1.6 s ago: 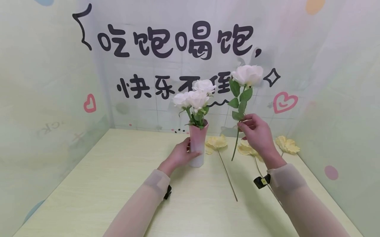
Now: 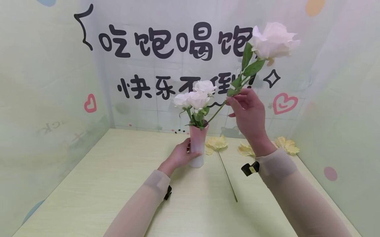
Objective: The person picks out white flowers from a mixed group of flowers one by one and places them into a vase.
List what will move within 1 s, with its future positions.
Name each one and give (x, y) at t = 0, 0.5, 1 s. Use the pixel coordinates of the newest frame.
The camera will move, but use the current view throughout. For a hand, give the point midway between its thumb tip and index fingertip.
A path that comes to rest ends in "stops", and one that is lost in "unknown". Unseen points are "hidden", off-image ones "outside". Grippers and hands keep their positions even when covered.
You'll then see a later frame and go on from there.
white rose with leafy stem: (252, 68) (225, 79) hidden
right hand: (224, 97) (211, 104) unknown

